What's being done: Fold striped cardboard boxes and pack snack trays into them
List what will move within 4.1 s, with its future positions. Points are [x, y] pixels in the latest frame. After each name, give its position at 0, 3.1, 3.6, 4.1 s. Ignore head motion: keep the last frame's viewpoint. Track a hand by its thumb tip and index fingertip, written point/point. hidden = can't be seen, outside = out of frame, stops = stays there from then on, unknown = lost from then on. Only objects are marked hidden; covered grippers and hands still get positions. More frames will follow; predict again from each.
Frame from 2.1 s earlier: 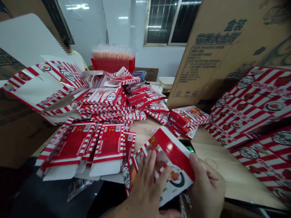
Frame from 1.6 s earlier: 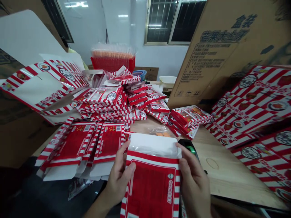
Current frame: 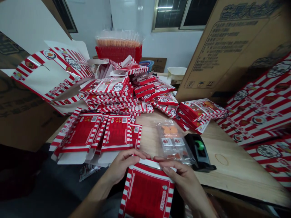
red-and-white striped snack box: [148, 191] [189, 173] [226, 105] [210, 109]
red-and-white striped snack box: [117, 134] [117, 134] [116, 133] [143, 137]
left hand: [141, 157]/[145, 159] [168, 193]/[173, 176] [118, 152]/[126, 138] [123, 155]/[138, 141]
right hand: [163, 165]/[158, 163] [228, 173]/[193, 158] [211, 118]/[223, 115] [174, 140]/[182, 122]

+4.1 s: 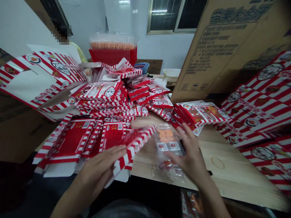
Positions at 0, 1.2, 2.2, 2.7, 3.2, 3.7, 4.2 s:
red-and-white striped snack box: [132, 148] [126, 183] [133, 189] [146, 194] [147, 205] [146, 205] [147, 202]
clear wrapped snack tray: [168, 148] [157, 135] [146, 128] [159, 135] [158, 139] [158, 141] [155, 149]
left hand: [111, 168]/[126, 153] [108, 147]/[113, 144] [122, 152]/[125, 146] [132, 153]/[134, 151] [135, 161]/[130, 158] [136, 159]/[132, 154] [139, 156]/[132, 156]
right hand: [167, 148]/[174, 128] [163, 133]/[166, 126] [154, 129]/[152, 128] [175, 127]/[172, 125] [173, 138]/[174, 140] [168, 148]/[163, 145] [166, 132]/[167, 126]

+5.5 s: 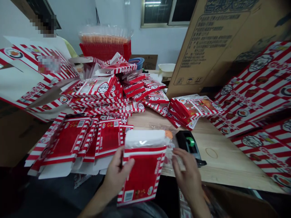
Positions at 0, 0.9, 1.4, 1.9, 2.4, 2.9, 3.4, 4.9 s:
red-and-white striped snack box: [142, 168] [166, 154] [170, 158] [174, 160] [172, 162] [173, 161] [177, 157] [172, 155]
clear wrapped snack tray: [145, 142] [168, 148] [171, 156] hidden hidden hidden hidden hidden
left hand: [132, 156]/[131, 146] [151, 153]/[150, 141] [158, 150]/[169, 146] [159, 156]/[167, 158] [155, 167]/[165, 161] [154, 160]/[161, 159] [158, 161]/[164, 158] [159, 163]/[177, 158]
right hand: [171, 161]/[169, 156] [185, 156]/[187, 151] [191, 160]/[191, 155] [184, 163]/[183, 155] [185, 178]/[184, 171] [185, 173]/[183, 167] [203, 154]/[201, 158] [170, 160]/[169, 176]

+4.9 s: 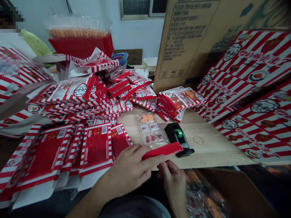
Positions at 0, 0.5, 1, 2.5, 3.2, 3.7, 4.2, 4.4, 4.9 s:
red-and-white striped snack box: [161, 153] [187, 167] [183, 94] stops
red-and-white striped snack box: [120, 142] [120, 142] [135, 142] [124, 183] [140, 196] [143, 205] [138, 198] [139, 203] [142, 199]
clear wrapped snack tray: [150, 129] [150, 129] [150, 129] [159, 129] [154, 129] [150, 134] [138, 186] [137, 202] [139, 199]
left hand: [149, 163]/[166, 155] outside/[185, 217] [131, 149]/[139, 138] [113, 145]/[112, 139] [127, 150]/[126, 146] [135, 150]/[134, 158] [129, 149]/[127, 144] [134, 151]/[129, 159] [132, 149]/[131, 149]

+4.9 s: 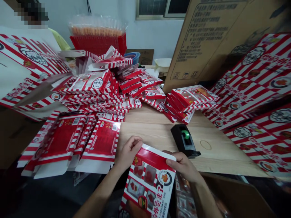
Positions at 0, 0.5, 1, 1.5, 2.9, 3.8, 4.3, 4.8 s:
red-and-white striped snack box: [149, 185] [141, 151] [145, 141] [143, 143] [146, 144] [150, 145] [160, 149] [177, 154]
clear wrapped snack tray: [145, 187] [139, 126] [145, 136] [146, 142] hidden hidden hidden hidden
left hand: [139, 143]/[138, 144] [131, 145]/[118, 128] [126, 134]/[132, 138] [130, 137]/[137, 143] [134, 148]/[137, 150] [139, 149]/[143, 150] [147, 160]/[162, 152] [159, 175]/[173, 174]
right hand: [165, 159]/[165, 170] [164, 141]/[169, 126] [162, 138]/[161, 134] [162, 143]/[161, 141] [192, 143]/[190, 143] [196, 163]/[197, 168] [164, 149]/[166, 165] [211, 153]/[185, 141]

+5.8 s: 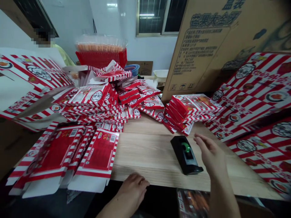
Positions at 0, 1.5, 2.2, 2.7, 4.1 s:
bunch of flat striped boxes: [66, 156] [30, 151] [62, 155] [93, 154] [135, 157]
left hand: [144, 190]/[151, 188] [3, 189]/[2, 168] [50, 145]/[61, 146] [88, 154]/[85, 148] [116, 162]/[117, 147]
right hand: [196, 137]/[194, 135] [62, 145]/[82, 135] [88, 153]/[94, 149] [123, 152]/[127, 146] [157, 161]/[150, 161]

